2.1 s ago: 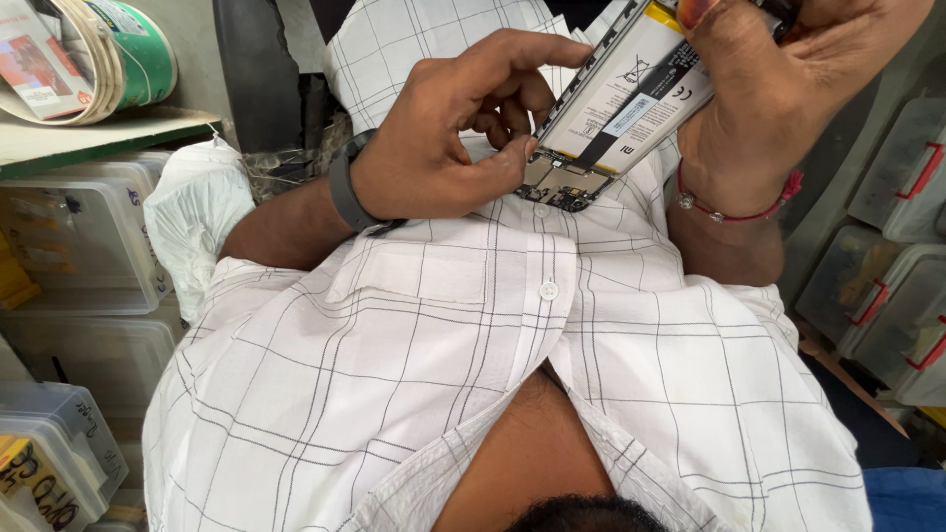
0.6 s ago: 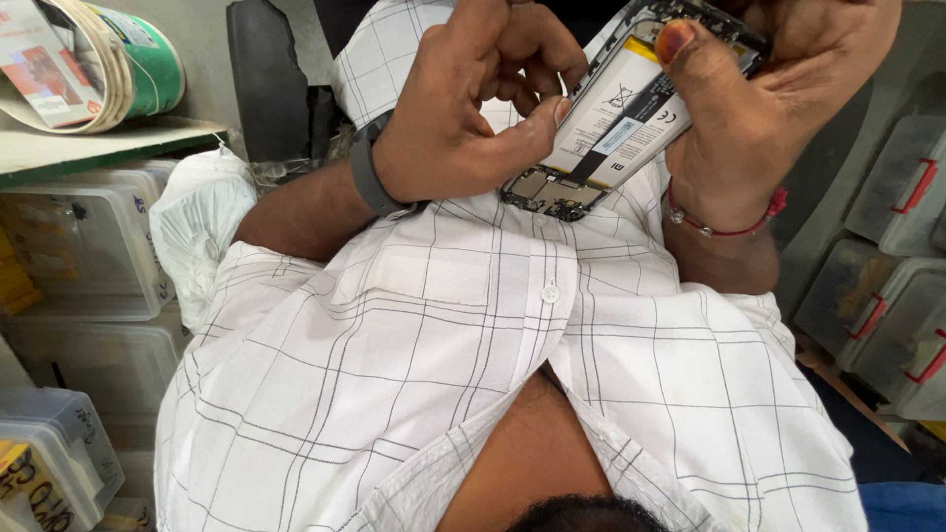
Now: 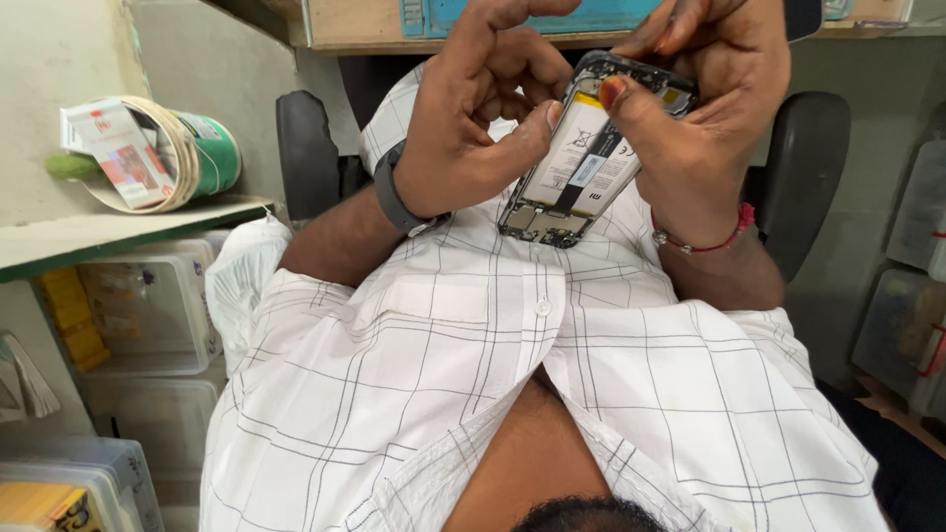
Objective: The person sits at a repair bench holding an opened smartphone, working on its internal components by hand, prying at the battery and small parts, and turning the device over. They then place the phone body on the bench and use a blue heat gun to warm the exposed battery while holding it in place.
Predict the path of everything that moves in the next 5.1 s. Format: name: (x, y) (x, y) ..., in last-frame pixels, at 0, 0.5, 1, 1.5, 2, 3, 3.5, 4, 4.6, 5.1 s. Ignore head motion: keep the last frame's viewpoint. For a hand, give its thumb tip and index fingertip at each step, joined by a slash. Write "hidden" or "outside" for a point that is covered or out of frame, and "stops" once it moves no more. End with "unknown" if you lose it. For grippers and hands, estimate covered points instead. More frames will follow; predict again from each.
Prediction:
opened smartphone with exposed battery: (594, 151) (593, 161) (577, 171) (544, 176) (544, 177) (564, 173) (570, 176) (569, 178) (573, 144) (568, 162)
left hand: (553, 109)/(546, 10) (563, 88)/(597, 35) (552, 93)/(587, 67) (540, 94)/(562, 62) (538, 95)/(560, 59) (534, 108)/(562, 71) (546, 119)/(576, 83) (543, 116)/(569, 81) (572, 61)/(560, 12) (562, 85)/(547, 41)
right hand: (611, 73)/(675, 43) (613, 87)/(681, 45) (601, 112)/(657, 60) (573, 121)/(564, 112) (560, 122)/(554, 117) (577, 130)/(607, 79) (591, 117)/(605, 86) (591, 118)/(605, 91) (616, 58)/(603, 21) (605, 76)/(602, 55)

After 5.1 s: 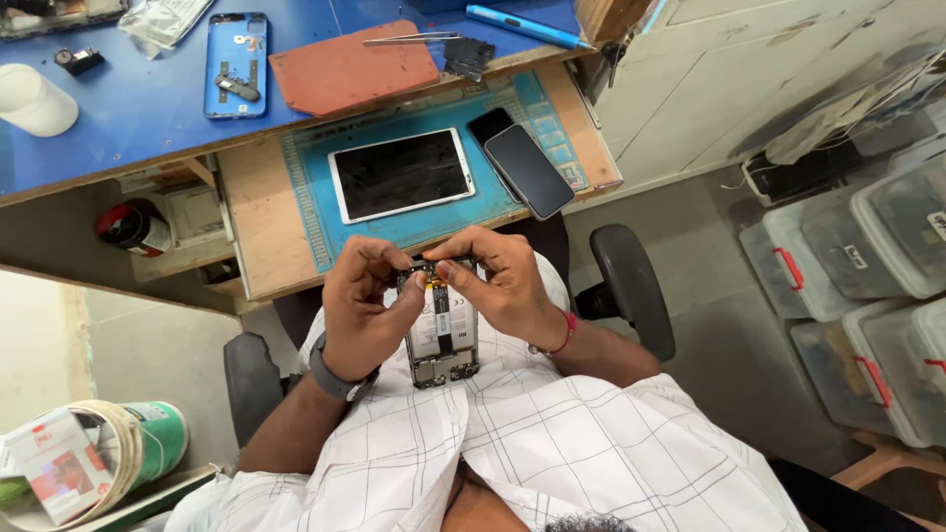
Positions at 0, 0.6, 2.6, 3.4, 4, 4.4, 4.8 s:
opened smartphone with exposed battery: (442, 321) (443, 326) (414, 274) (418, 315) (419, 305) (415, 306) (411, 305)
smartphone in pale gray case: hidden hidden outside (737, 181) (756, 195) (738, 254) (740, 257)
left hand: (421, 279)/(401, 260) (422, 288)/(414, 258) (392, 240)/(387, 219) (386, 273)/(373, 254) (383, 260)/(369, 248) (382, 260)/(365, 248) (378, 260)/(358, 248)
right hand: (441, 267)/(437, 257) (445, 280)/(437, 265) outside (665, 237)/(784, 158) (766, 211)/(746, 159) (687, 244)/(784, 215) (685, 242)/(793, 224)

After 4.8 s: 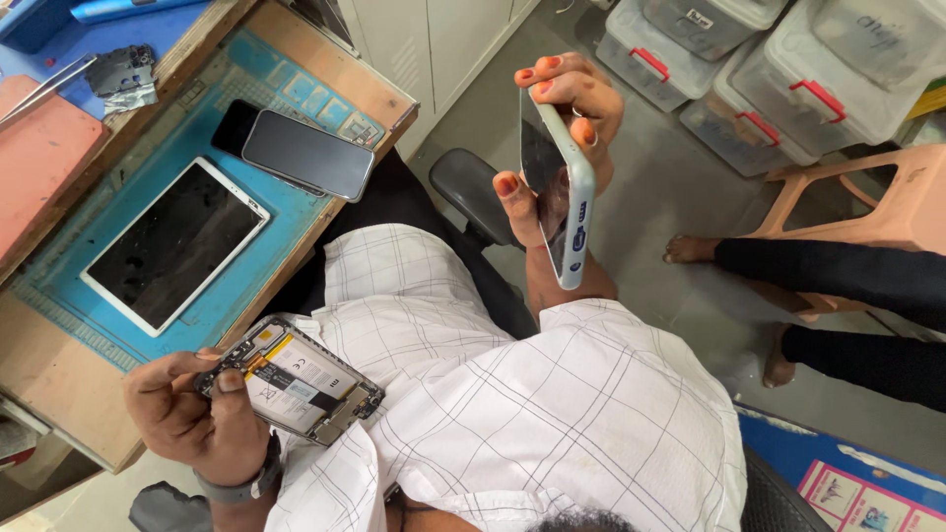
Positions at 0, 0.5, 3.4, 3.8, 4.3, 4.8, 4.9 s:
opened smartphone with exposed battery: (296, 381) (283, 385) (328, 317) (336, 318) (408, 316) (434, 285) (426, 282)
smartphone in pale gray case: (556, 185) (739, 149) hidden hidden hidden hidden hidden
left hand: (222, 367)/(191, 370) (202, 362)/(166, 365) (271, 275)/(236, 269) (281, 276)/(248, 271) (357, 284)/(334, 251) (399, 259)/(378, 234) (393, 256)/(367, 228)
right hand: (500, 187)/(584, 129) (682, 175)/(710, 82) unknown

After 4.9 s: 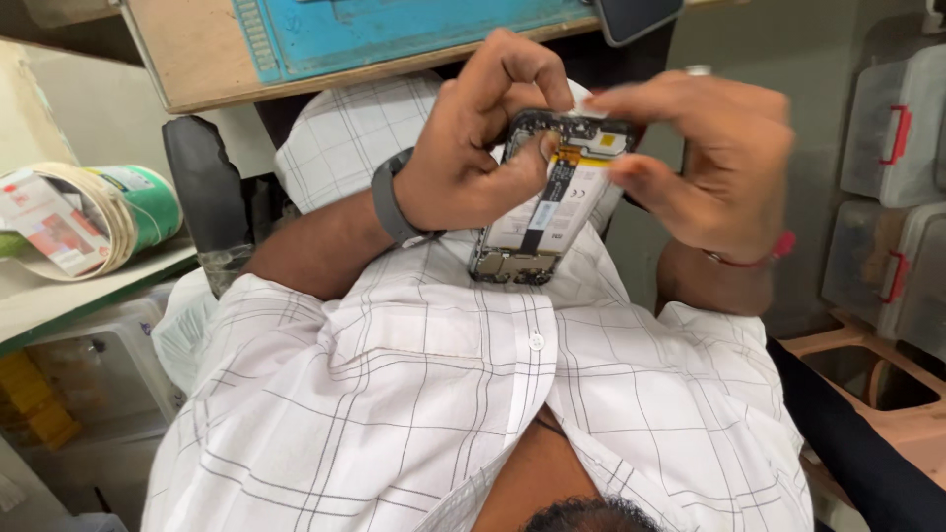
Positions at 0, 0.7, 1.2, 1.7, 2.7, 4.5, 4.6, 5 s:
opened smartphone with exposed battery: (550, 199) outside outside outside hidden outside stops
left hand: (540, 141)/(551, 90) outside outside (442, 71)/outside unknown
right hand: (627, 162)/(631, 105) outside outside outside outside outside outside outside

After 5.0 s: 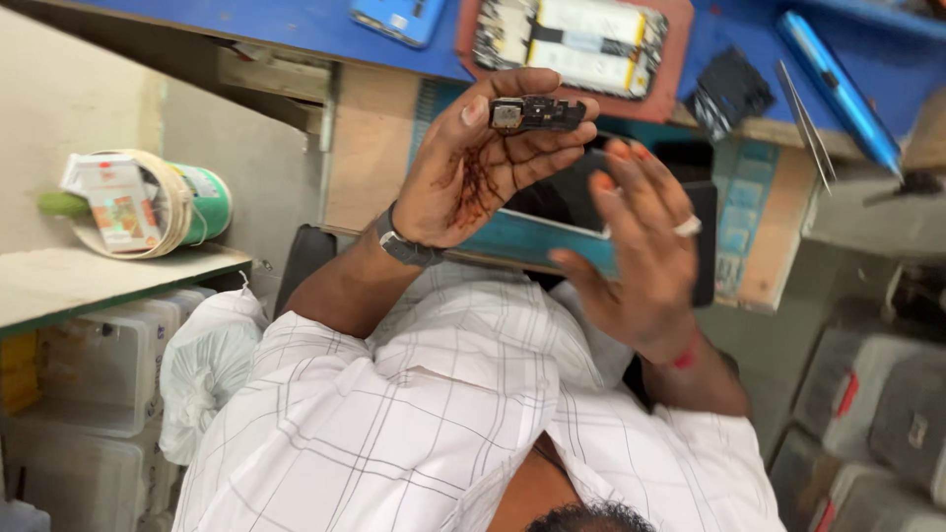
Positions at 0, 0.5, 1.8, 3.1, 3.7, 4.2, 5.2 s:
small black speaker module: (537, 114) (596, 191) (599, 161) (386, 135) (522, 92) (680, 68) (745, 32)
left hand: (466, 103)/(537, 88) (549, 185)/(591, 145) (553, 164)/(580, 139) (370, 178)/(343, 107) (525, 175)/(503, 83) unknown
right hand: (558, 247)/(604, 183) (592, 212)/(628, 198) (596, 196)/(689, 192) (419, 12)/(413, 2) (530, 123)/(536, 69) (708, 62)/(725, 55) (739, 45)/(771, 17)

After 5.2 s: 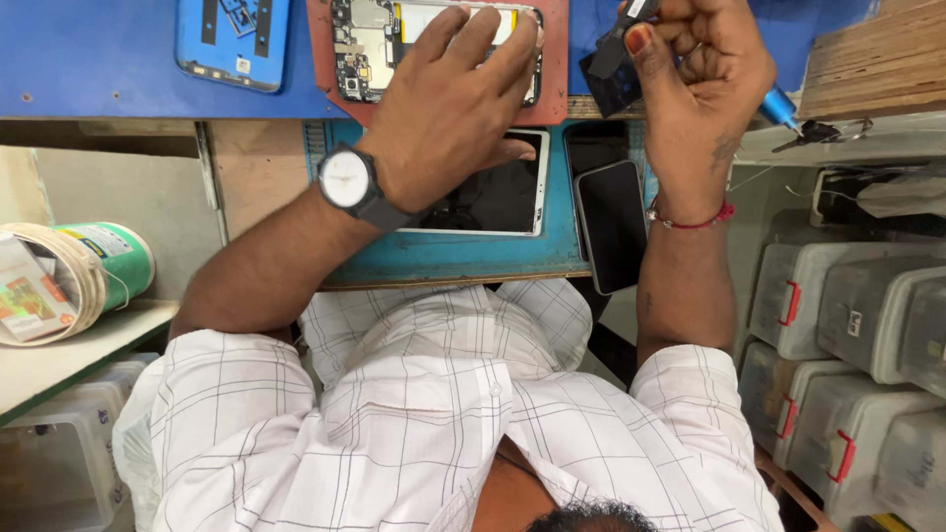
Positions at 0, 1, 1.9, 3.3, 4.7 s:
small black speaker module: (633, 15) (693, 66) (539, 201) outside outside
blue pen-shaped electric tool: (778, 106) (778, 106) (778, 106) (790, 117) (457, 43)
left hand: (515, 150)/(517, 47) (508, 155)/(520, 52) (518, 231)/(526, 198) (363, 19)/outside (309, 180)/(313, 160)
right hand: (630, 29)/outside (690, 64)/(739, 25) (566, 204)/(597, 174) (727, 108)/(794, 81) (473, 54)/outside

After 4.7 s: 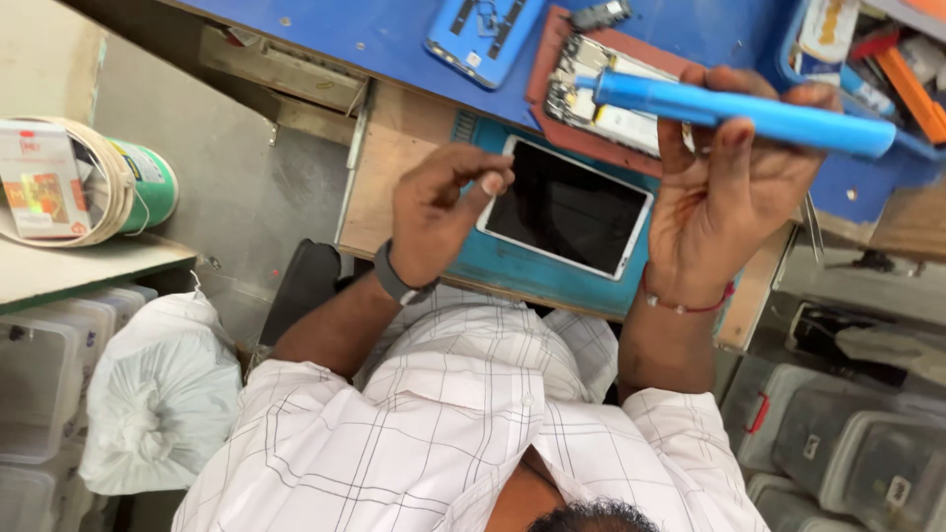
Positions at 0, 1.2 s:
blue pen-shaped electric tool: (739, 114) (824, 375)
left hand: (499, 178)/(506, 163) (696, 266)/(718, 252)
right hand: (735, 125)/(792, 97) (804, 381)/(863, 392)

